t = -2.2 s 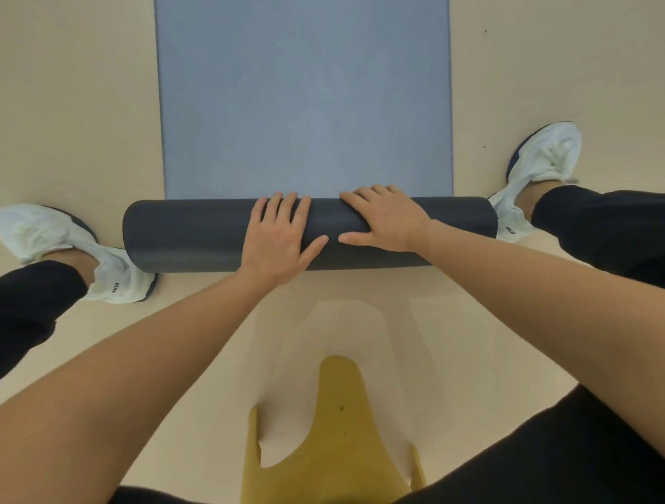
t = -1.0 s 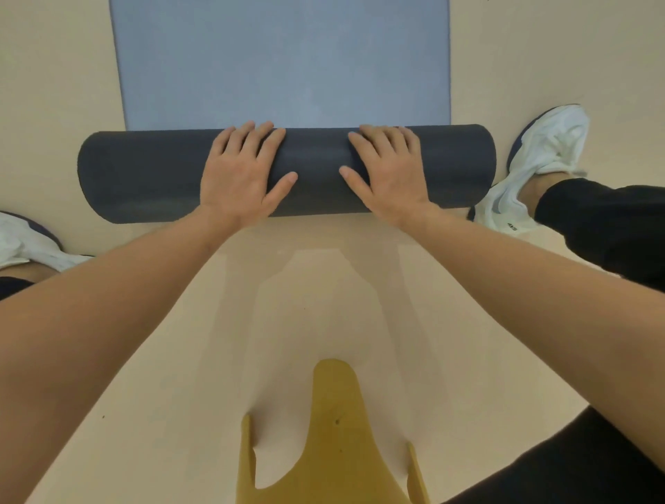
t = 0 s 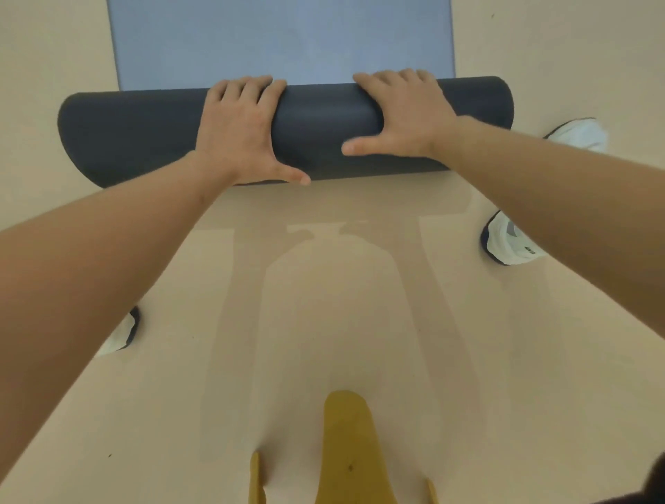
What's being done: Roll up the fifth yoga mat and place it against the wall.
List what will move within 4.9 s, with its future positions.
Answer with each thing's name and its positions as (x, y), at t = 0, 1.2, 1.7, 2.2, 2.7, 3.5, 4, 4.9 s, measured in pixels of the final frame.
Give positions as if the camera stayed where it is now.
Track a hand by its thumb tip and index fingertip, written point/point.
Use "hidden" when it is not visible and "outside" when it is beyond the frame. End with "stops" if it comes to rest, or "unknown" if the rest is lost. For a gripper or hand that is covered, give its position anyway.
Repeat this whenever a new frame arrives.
blue and black yoga mat: (289, 125) (311, 262) (301, 240) (297, 220) (293, 198) (277, 140) (270, 112) (286, 169)
left hand: (313, 178)/(278, 82) (325, 317)/(298, 252) (314, 265)/(295, 216) (285, 235)/(265, 203) (263, 219)/(242, 182) (277, 169)/(240, 98) (270, 135)/(247, 58) (274, 203)/(259, 131)
right hand: (341, 143)/(362, 72) (365, 300)/(359, 239) (348, 260)/(355, 216) (330, 252)/(341, 198) (325, 226)/(336, 172) (307, 140)/(313, 83) (323, 146)/(327, 53) (332, 189)/(337, 118)

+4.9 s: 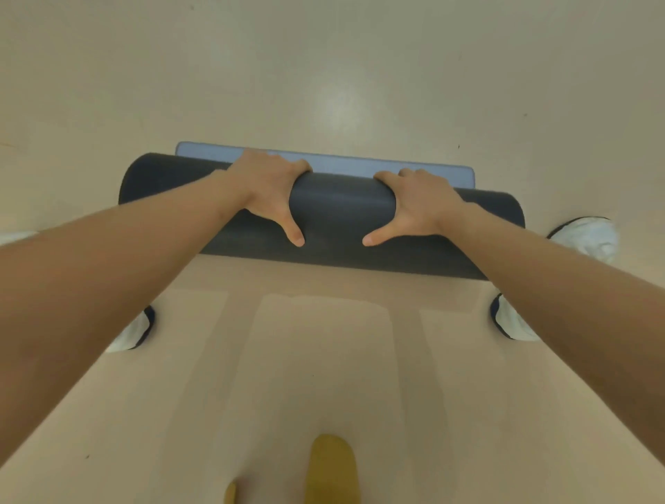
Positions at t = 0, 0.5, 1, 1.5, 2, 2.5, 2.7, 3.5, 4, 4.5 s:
blue and black yoga mat: (324, 216) (326, 341) (326, 328) (318, 285) (311, 254) (315, 230) (316, 224) hidden hidden hidden
left hand: (309, 247)/(306, 178) (309, 369)/(307, 302) (311, 323)/(302, 260) (279, 326)/(271, 257) (244, 260)/(213, 204) (173, 246)/(140, 219) (173, 238)/(143, 212) unknown
right hand: (364, 243)/(377, 179) (372, 357)/(368, 287) (336, 375)/(332, 303) (335, 272)/(340, 223) (282, 282)/(289, 208) (281, 233)/(287, 166) (279, 228)/(292, 165) unknown

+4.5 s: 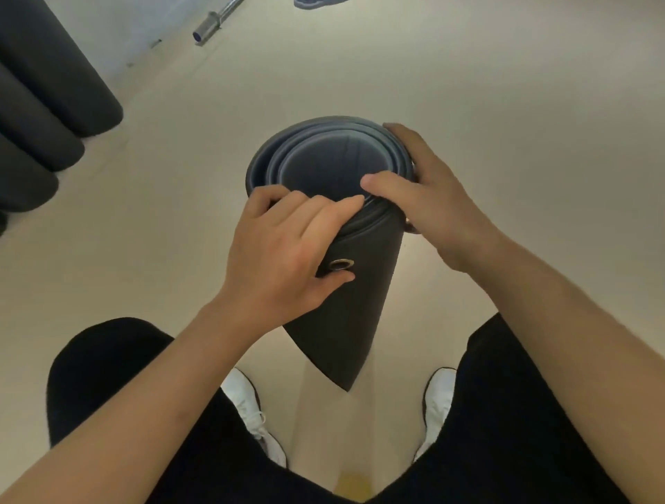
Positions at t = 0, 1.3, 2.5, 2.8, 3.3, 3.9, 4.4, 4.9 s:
blue and black yoga mat: (335, 234) outside outside outside outside outside outside outside
left hand: (347, 256)/(338, 193) outside outside outside outside outside outside outside
right hand: (362, 173)/(378, 123) outside outside outside outside outside outside outside

